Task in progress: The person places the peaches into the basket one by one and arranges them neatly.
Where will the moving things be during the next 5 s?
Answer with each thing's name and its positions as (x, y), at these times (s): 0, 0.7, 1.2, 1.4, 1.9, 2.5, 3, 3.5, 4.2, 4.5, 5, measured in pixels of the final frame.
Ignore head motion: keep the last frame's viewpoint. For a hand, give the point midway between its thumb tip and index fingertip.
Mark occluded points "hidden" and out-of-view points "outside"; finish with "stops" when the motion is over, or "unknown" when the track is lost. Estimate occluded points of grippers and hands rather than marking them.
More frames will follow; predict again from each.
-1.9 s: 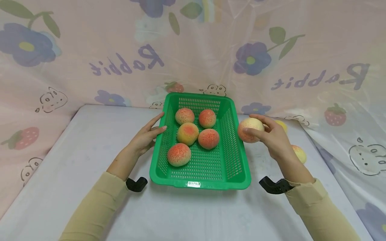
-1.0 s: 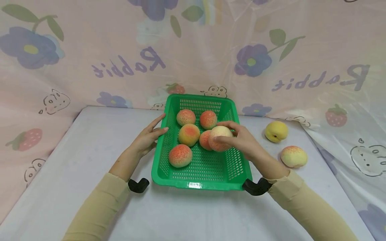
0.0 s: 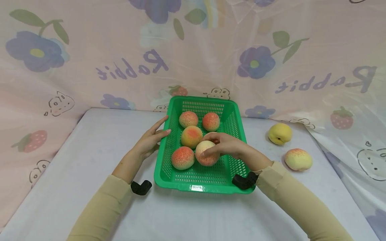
right hand: (202, 151) (201, 153) (202, 151) (206, 148) (216, 136) (234, 130) (255, 127) (274, 134) (293, 139) (297, 142) (303, 149)

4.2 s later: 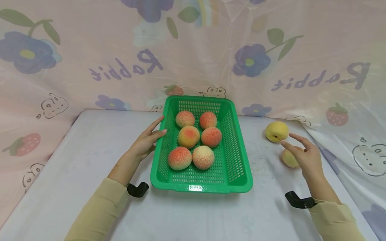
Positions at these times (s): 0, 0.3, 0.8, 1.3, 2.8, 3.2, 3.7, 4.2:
cream and pink peach: (294, 157) (294, 157) (294, 156) (294, 156) (265, 141) (256, 136) (237, 134) (225, 138)
right hand: (289, 137) (294, 140) (299, 146) (301, 149) (269, 134) (258, 129) (238, 127) (225, 133)

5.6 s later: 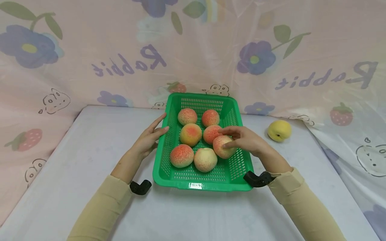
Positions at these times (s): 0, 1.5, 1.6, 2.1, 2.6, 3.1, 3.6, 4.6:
right hand: (223, 140) (255, 128) (257, 126) (268, 123) (277, 122) (286, 124) (291, 124) (287, 124)

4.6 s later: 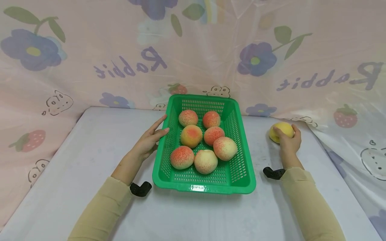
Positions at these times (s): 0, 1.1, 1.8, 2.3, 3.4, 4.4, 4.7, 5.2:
yellow peach with red blush: (282, 133) (281, 131) (271, 128) (260, 129) (238, 149) (225, 168) (225, 168) (227, 171)
right hand: (289, 126) (288, 125) (278, 121) (267, 123) (243, 144) (226, 166) stops

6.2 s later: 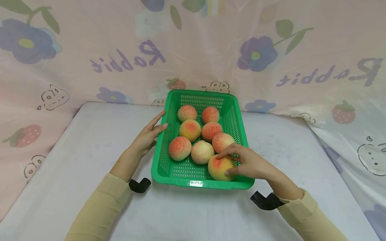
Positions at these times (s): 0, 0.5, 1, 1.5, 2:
right hand: (223, 167) (228, 155) (241, 148) (252, 141) (264, 134)

